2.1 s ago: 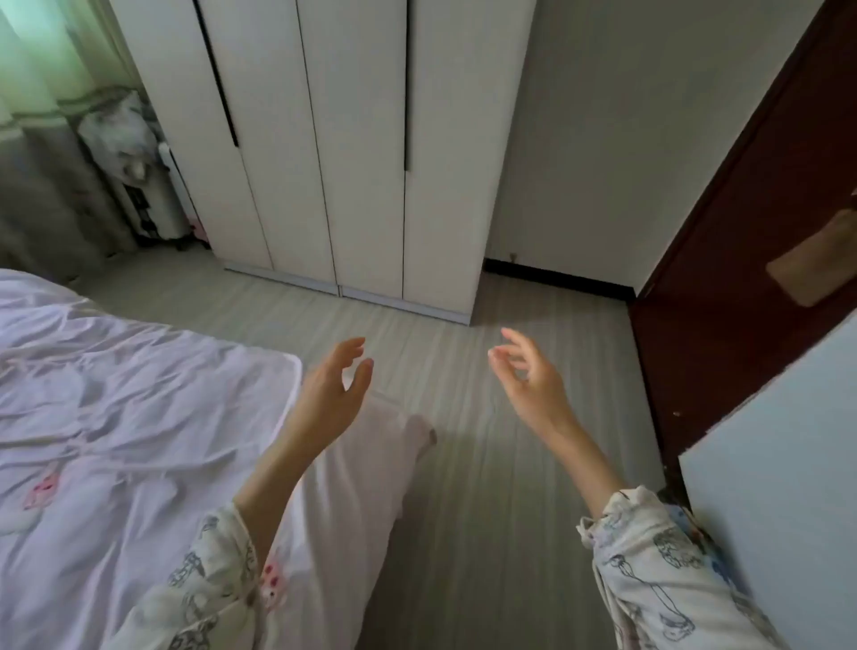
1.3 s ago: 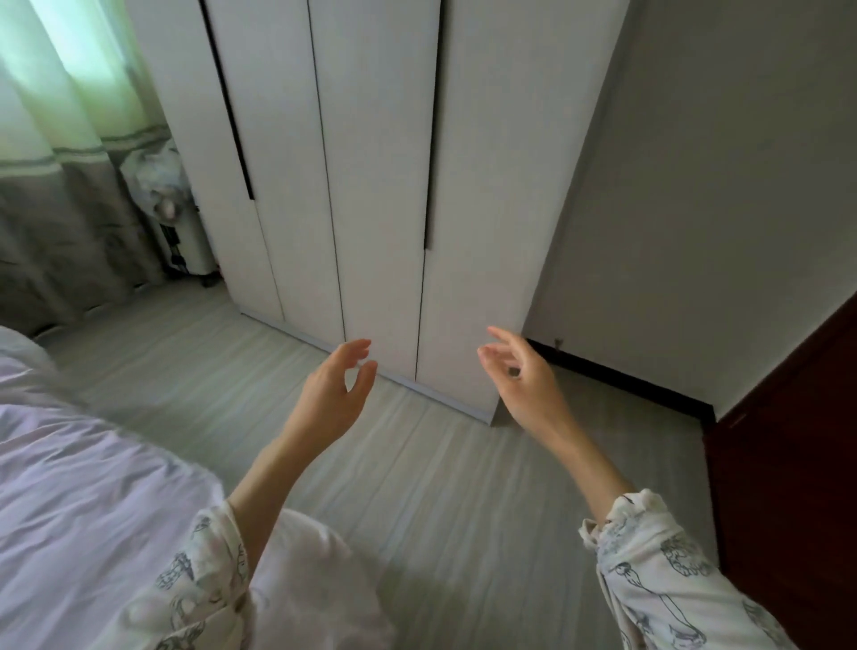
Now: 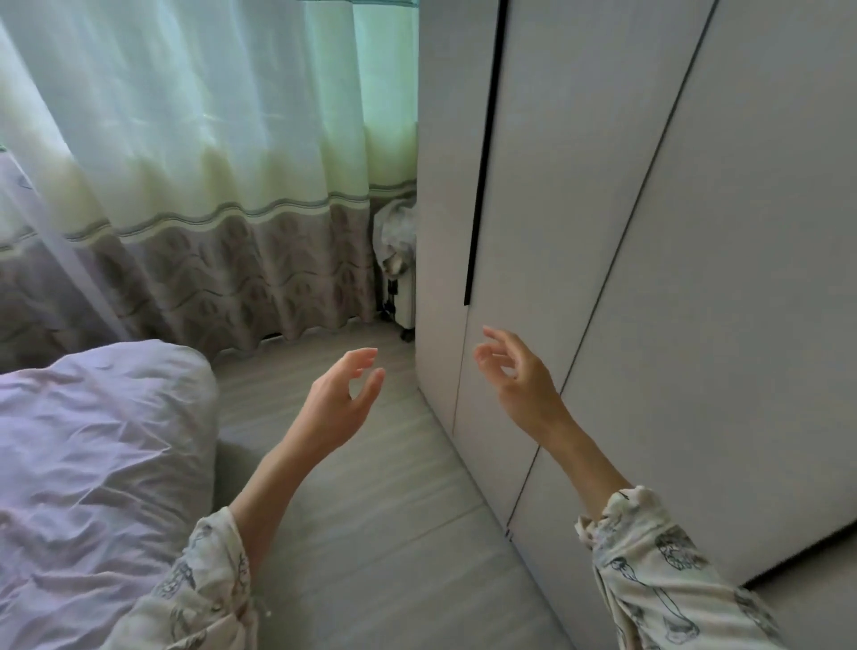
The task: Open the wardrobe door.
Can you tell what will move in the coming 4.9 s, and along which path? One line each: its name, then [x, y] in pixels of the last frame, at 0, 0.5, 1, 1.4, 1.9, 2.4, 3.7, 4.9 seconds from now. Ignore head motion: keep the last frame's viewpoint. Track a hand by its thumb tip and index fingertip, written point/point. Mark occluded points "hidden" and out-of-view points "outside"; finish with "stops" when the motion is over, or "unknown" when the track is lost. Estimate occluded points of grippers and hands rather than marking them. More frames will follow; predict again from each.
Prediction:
wardrobe door with long black handle: [449, 208] [449, 208] [449, 208] [449, 208] [491, 143] [477, 138] [348, 114] [324, 36]
left hand: [379, 374]/[375, 352] [352, 262]/[352, 253] [375, 197]/[382, 194] [451, 144]/[462, 134] [474, 137]/[488, 121] [442, 136]/[456, 126] [293, 133]/[306, 112] [442, 113]/[455, 95]
right hand: [477, 344]/[478, 323] [423, 236]/[426, 228] [436, 202]/[448, 195] [493, 146]/[503, 109] [502, 149]/[509, 100] [495, 152]/[506, 101] [306, 109]/[311, 92] [472, 106]/[493, 82]

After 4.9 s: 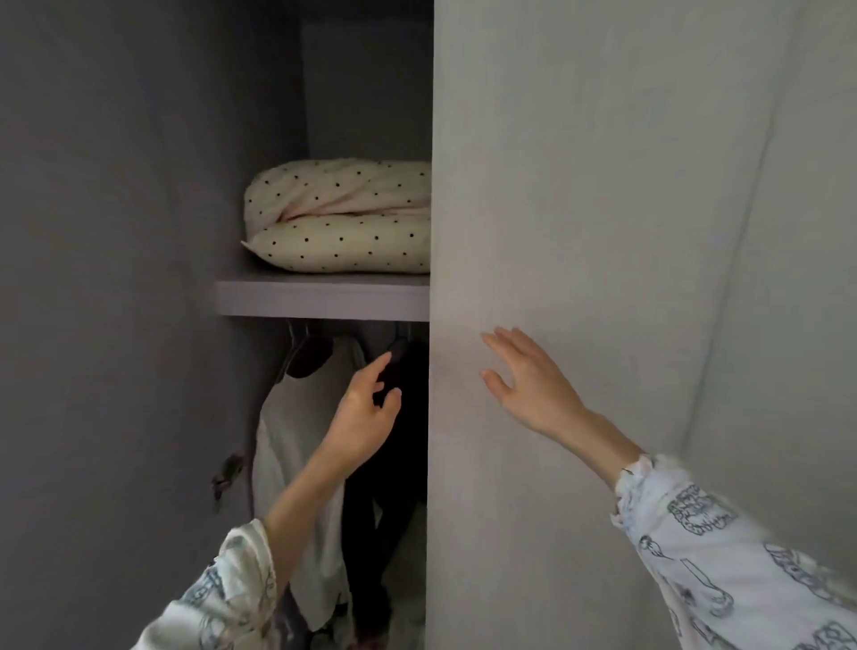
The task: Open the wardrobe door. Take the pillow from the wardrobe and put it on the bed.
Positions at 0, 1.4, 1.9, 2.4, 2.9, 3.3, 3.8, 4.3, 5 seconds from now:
plain wardrobe door without handle: [576, 308] [614, 368] outside outside [771, 286] stops
cream polka-dot pillow: [359, 188] [359, 188] [359, 188] [359, 188] [359, 188] [359, 188] [359, 188] [415, 167] [418, 141]
left hand: [396, 387]/[388, 351] [491, 487]/[524, 383] outside outside [801, 538]/[826, 494] [511, 340]/[529, 317] [410, 205]/[413, 178] [413, 191]/[418, 155] [397, 176]/[398, 130]
right hand: [483, 367]/[482, 327] [536, 522]/[547, 434] outside/[846, 586] outside outside [609, 351]/[592, 339] [463, 195]/[465, 173] [439, 207]/[447, 159] [463, 175]/[456, 156]

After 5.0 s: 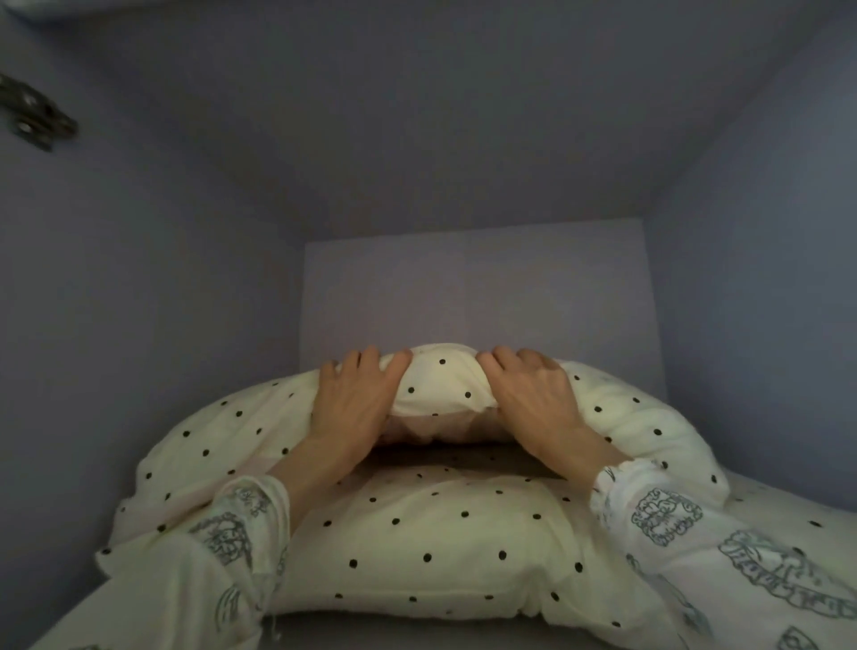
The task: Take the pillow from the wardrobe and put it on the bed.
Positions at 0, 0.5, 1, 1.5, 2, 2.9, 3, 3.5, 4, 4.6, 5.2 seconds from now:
cream polka-dot pillow: [439, 389] [456, 324] hidden hidden hidden outside outside outside outside hidden hidden
left hand: [404, 412]/[405, 347] [412, 359]/[426, 283] [513, 458]/[554, 353] unknown
right hand: [512, 407]/[497, 379] [585, 350]/[561, 299] outside outside outside outside outside outside outside outside outside/[813, 565]

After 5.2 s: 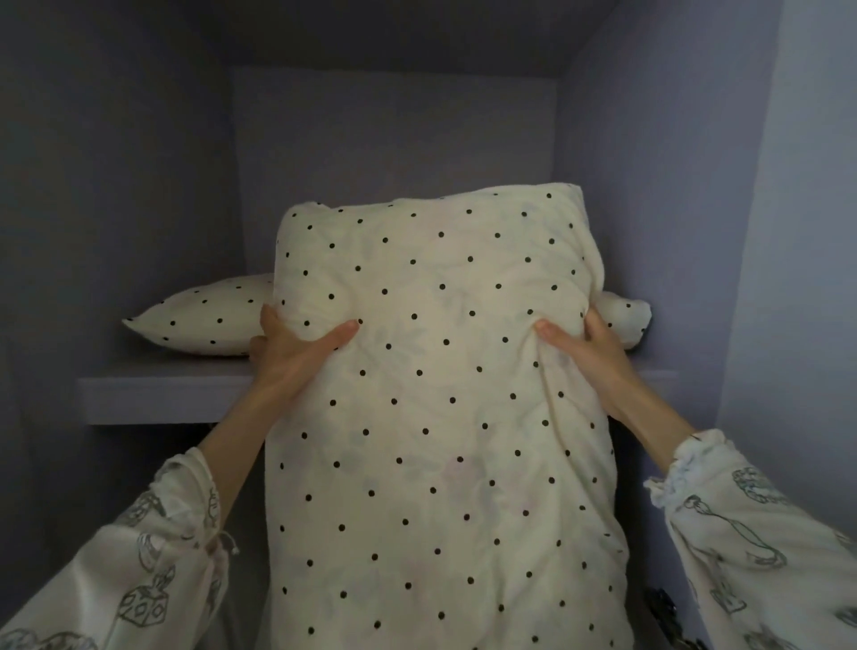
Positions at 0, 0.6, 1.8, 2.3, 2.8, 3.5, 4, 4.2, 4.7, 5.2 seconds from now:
cream polka-dot pillow: [445, 429] [446, 459] hidden hidden hidden hidden hidden hidden hidden hidden
left hand: [357, 321]/[274, 302] [357, 375]/[272, 348] unknown
right hand: [533, 322]/[555, 298] [550, 373]/[564, 353] unknown

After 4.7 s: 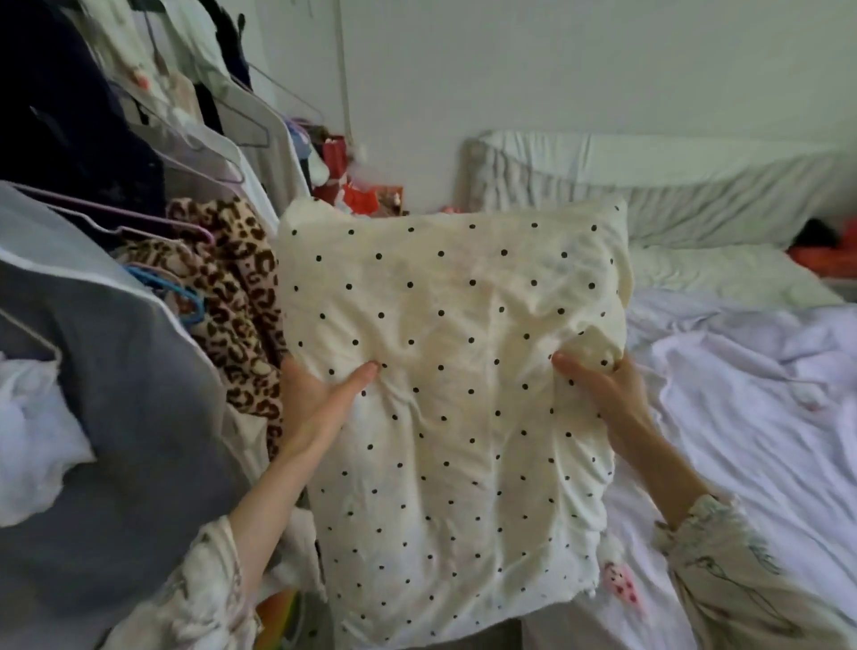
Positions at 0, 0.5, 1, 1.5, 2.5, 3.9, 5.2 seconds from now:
cream polka-dot pillow: [455, 409] [471, 286] [472, 205] [467, 168] [549, 162] [564, 237] [561, 227]
left hand: [377, 364]/[305, 337] [427, 251]/[397, 230] [441, 185]/[422, 173] [449, 144]/[432, 136] [560, 126]/[549, 123] [553, 228]/[552, 227] [534, 219]/[528, 214]
right hand: [551, 356]/[574, 341] [539, 259]/[560, 257] [520, 188]/[539, 191] [510, 155]/[526, 163] [593, 155]/[603, 168] [566, 252]/[570, 265] [547, 238]/[550, 253]

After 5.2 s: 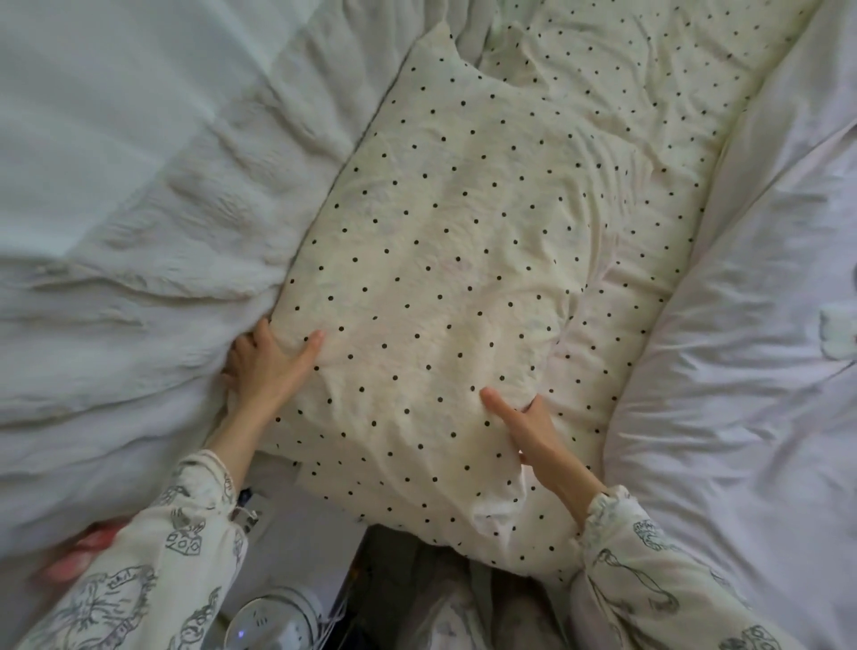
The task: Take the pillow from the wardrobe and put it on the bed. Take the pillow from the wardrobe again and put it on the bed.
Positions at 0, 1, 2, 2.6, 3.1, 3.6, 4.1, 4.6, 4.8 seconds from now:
cream polka-dot pillow: [449, 302] [418, 318] [418, 318] hidden hidden hidden hidden hidden hidden
left hand: [325, 333]/[267, 314] [384, 410]/[372, 365] [779, 540]/[762, 470] unknown
right hand: [479, 386]/[498, 380] [458, 440]/[467, 388] outside unknown

